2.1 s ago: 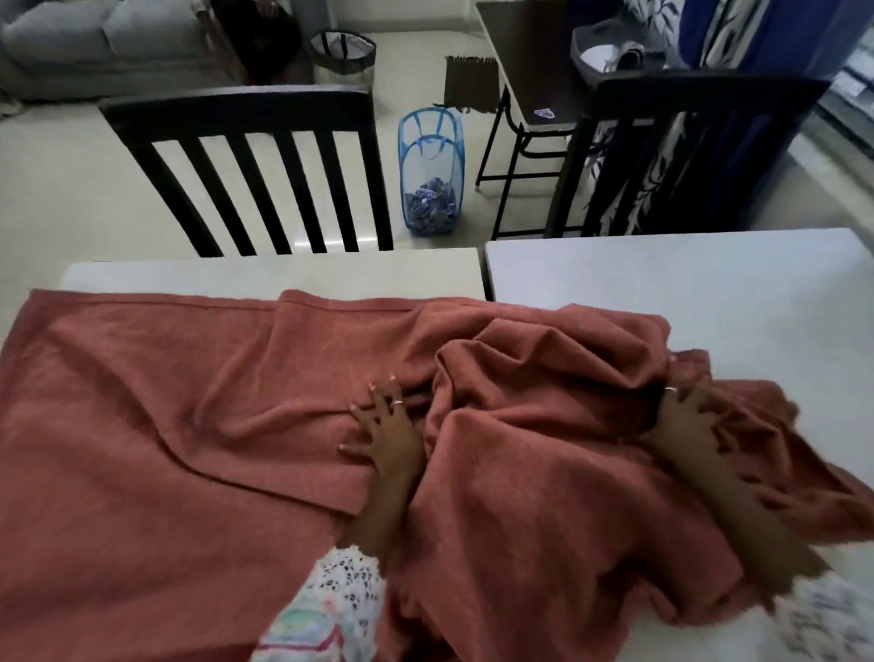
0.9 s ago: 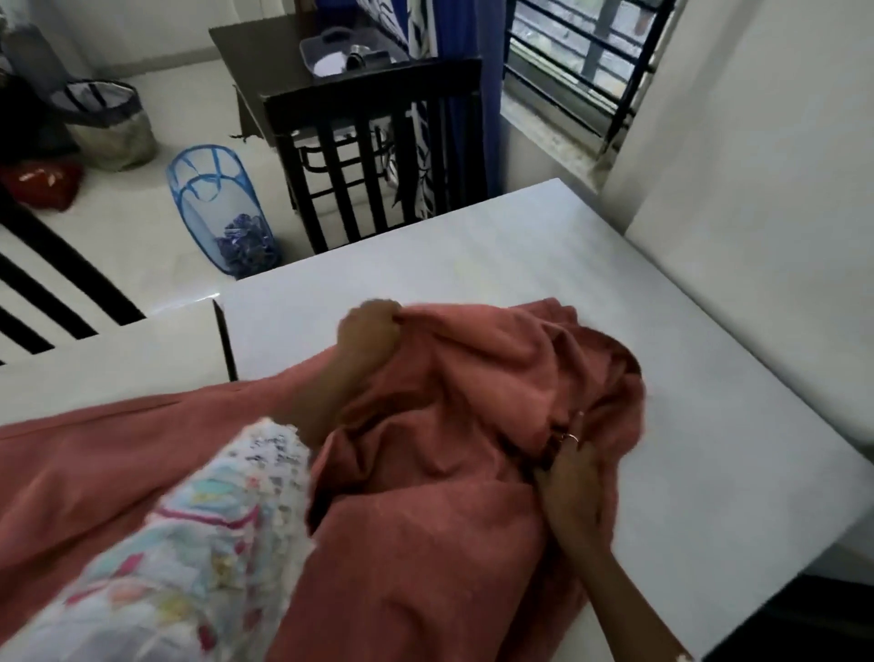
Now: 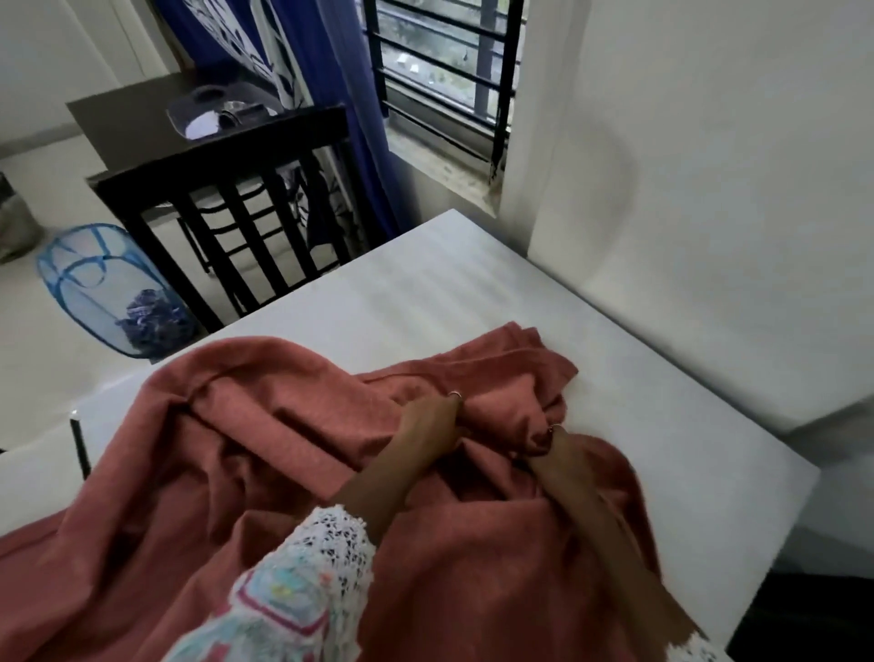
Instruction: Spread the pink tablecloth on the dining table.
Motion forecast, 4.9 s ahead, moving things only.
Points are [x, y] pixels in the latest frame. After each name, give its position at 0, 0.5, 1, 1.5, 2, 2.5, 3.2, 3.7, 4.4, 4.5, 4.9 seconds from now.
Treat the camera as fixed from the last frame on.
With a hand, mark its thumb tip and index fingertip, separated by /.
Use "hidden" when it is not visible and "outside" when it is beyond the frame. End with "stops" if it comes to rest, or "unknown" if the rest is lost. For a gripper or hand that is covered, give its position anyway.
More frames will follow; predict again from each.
pink tablecloth: [300, 471] [434, 485] [431, 499] [470, 455] [504, 445] [497, 444] [413, 370] [415, 341] [483, 374] [472, 369] [502, 388]
left hand: [461, 418]/[451, 391] [284, 351]/[266, 344] [397, 344]/[392, 339] [458, 317]/[410, 291] [439, 372]/[408, 345] [528, 396]/[500, 356] [409, 327]/[370, 295] [421, 304]/[387, 271] [542, 322]/[524, 286] [610, 358]/[588, 310] [638, 405]/[601, 350]
right hand: [506, 449]/[539, 434] [716, 465]/[730, 456] unknown

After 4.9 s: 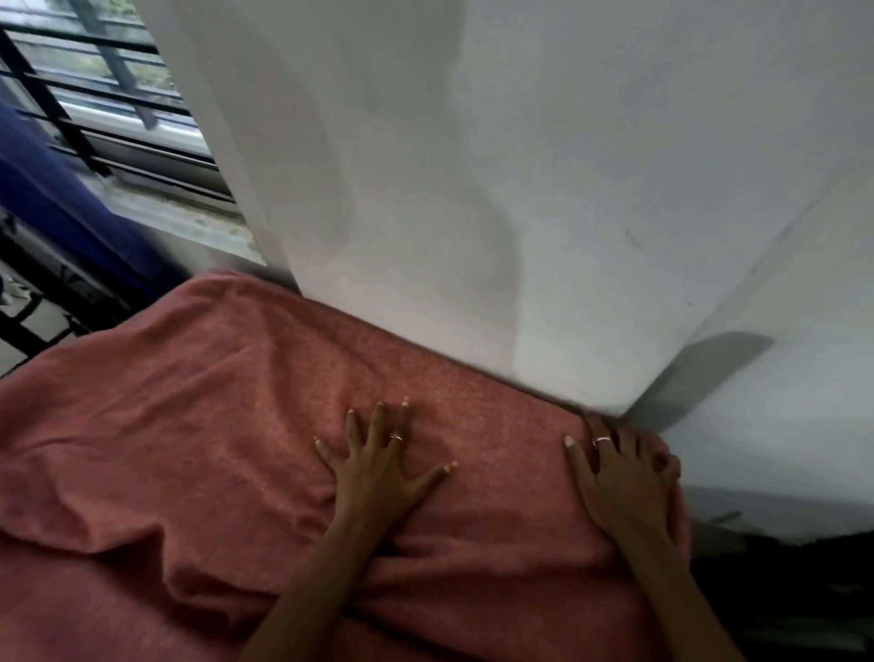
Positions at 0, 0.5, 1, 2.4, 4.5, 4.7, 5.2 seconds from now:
pink tablecloth: [287, 505] [315, 510] [304, 503] [167, 467] [274, 434] stops
left hand: [453, 463]/[407, 398] [505, 420]/[475, 374] [291, 379]/[222, 357] [133, 377]/[97, 360] [279, 329]/[252, 306] [279, 319]/[247, 298] [288, 299]/[240, 289]
right hand: [569, 443]/[589, 417] [585, 477]/[609, 443] [342, 387]/[343, 343] [144, 312]/[158, 285] [293, 359]/[298, 355] [284, 375]/[301, 358] [291, 329]/[317, 315]

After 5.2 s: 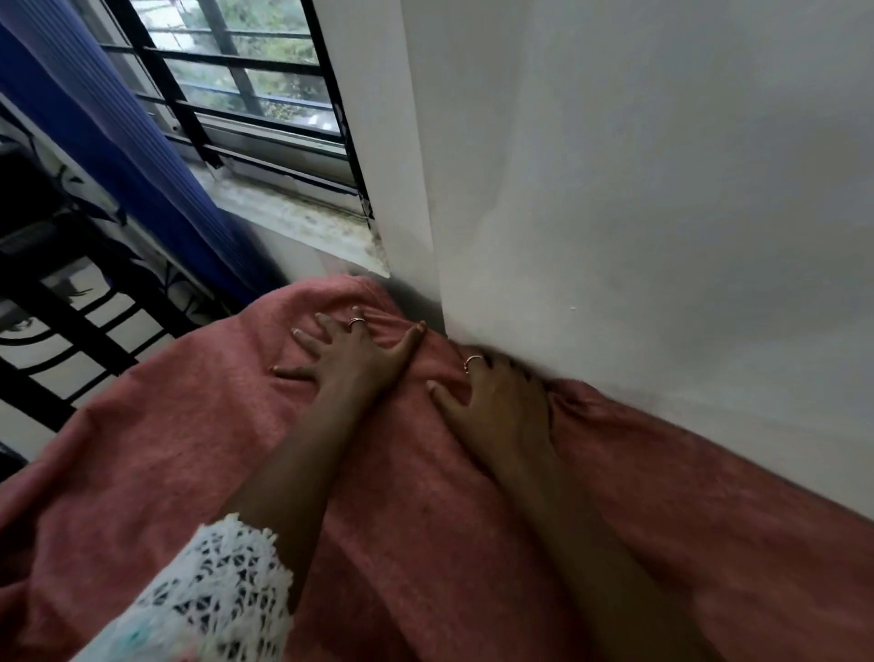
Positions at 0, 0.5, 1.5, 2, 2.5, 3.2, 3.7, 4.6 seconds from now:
pink tablecloth: [389, 525] [441, 560] [359, 626] outside outside hidden hidden hidden
left hand: [419, 330]/[353, 309] [492, 367]/[443, 338] [257, 428]/[172, 407] [163, 479]/[117, 453] outside unknown
right hand: [430, 380]/[461, 358] [752, 496]/[768, 525] [409, 464]/[413, 426] [351, 421]/[363, 374] unknown

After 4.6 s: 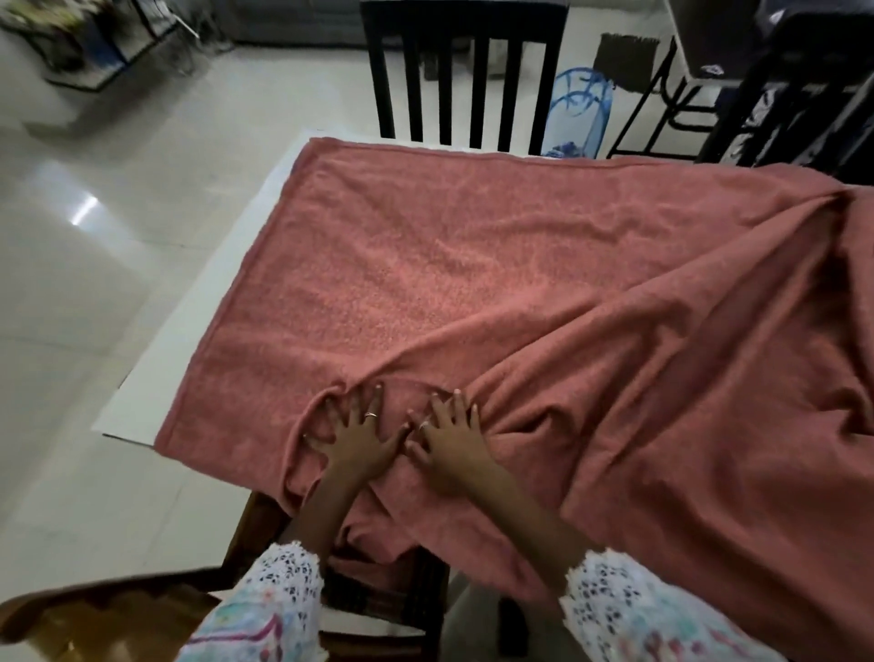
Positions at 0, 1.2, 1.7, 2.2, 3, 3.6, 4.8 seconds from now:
pink tablecloth: [574, 334] [423, 332] [333, 295] [370, 256] [381, 217] [301, 228] [337, 211]
left hand: [409, 424]/[377, 383] [274, 397]/[286, 362] [178, 301]/[200, 298] [283, 215]/[299, 196] [295, 220]/[320, 211] [106, 406]/[193, 420] [207, 298]/[256, 294]
right hand: [411, 438]/[413, 410] [280, 425]/[328, 425] unknown

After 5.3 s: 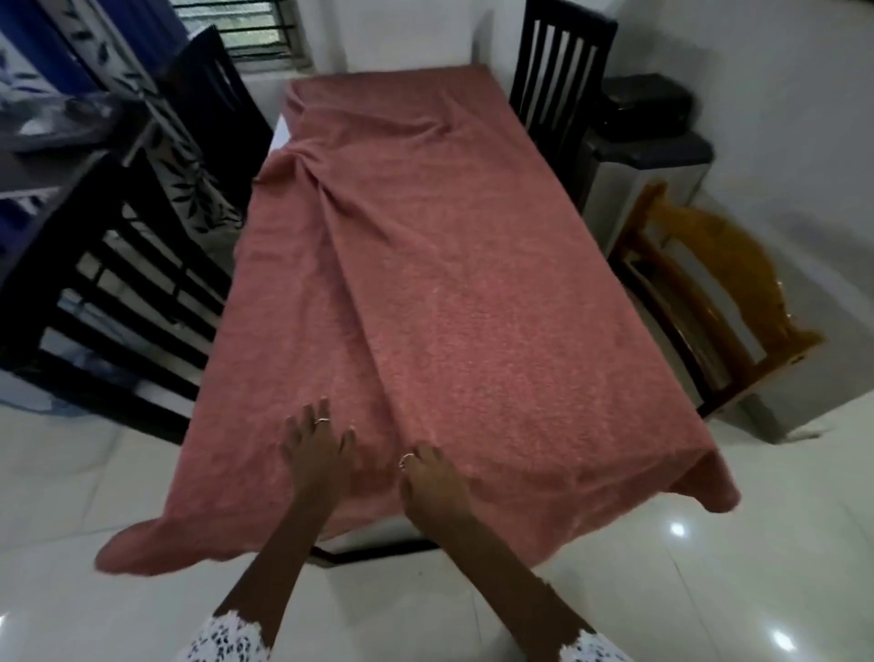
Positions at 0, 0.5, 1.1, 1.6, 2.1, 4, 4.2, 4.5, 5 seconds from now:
pink tablecloth: [417, 273] [394, 279] [388, 274] [405, 263] [426, 251] [355, 197] [339, 185] [319, 149] [352, 132]
left hand: [344, 430]/[315, 416] [190, 515]/[201, 525] [321, 460]/[285, 435] [483, 420]/[447, 383] [507, 422]/[477, 412] [244, 250]/[253, 250] [242, 216]/[256, 213] [230, 168]/[236, 175] [275, 132]/[286, 126]
right hand: [404, 482]/[402, 477] [283, 523]/[281, 531] [408, 471]/[424, 460] [672, 407]/[684, 417] [644, 379]/[673, 357] [243, 273]/[264, 272] unknown

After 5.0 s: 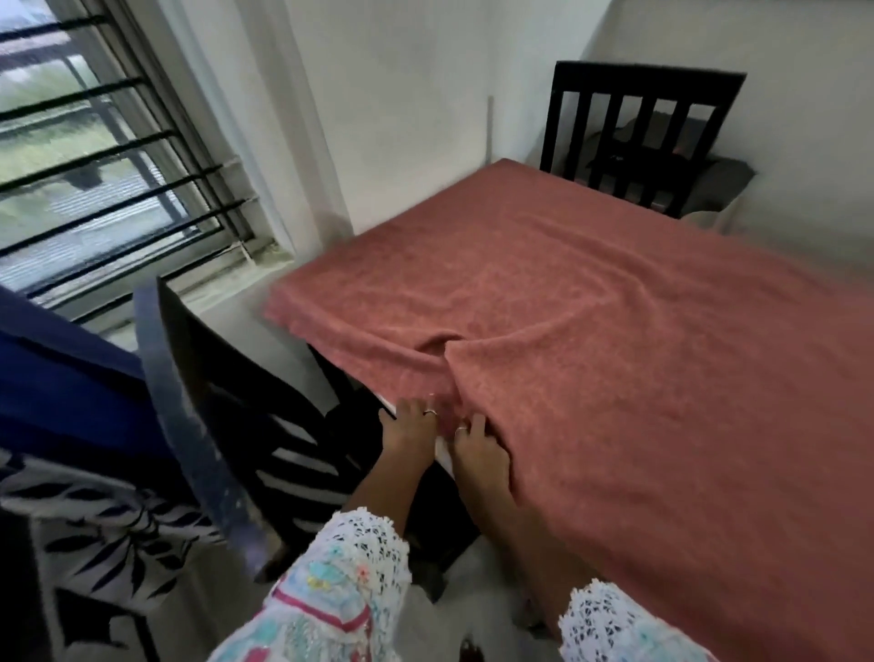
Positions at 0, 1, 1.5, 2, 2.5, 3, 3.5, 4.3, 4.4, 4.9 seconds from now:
pink tablecloth: [655, 375] [476, 289] [488, 302] [523, 295] [564, 340] [632, 367] [714, 419] [831, 466] [841, 475] outside
left hand: [422, 423]/[417, 394] [296, 280]/[286, 298] [255, 294]/[248, 302] [333, 286]/[314, 279] [456, 393]/[472, 368] [493, 496]/[535, 451] [581, 633]/[650, 583] outside outside outside
right hand: [450, 474]/[456, 455] [311, 346]/[323, 331] [271, 329]/[272, 315] [409, 371]/[439, 355] [475, 443]/[523, 445] [607, 525]/[632, 557] outside outside outside outside

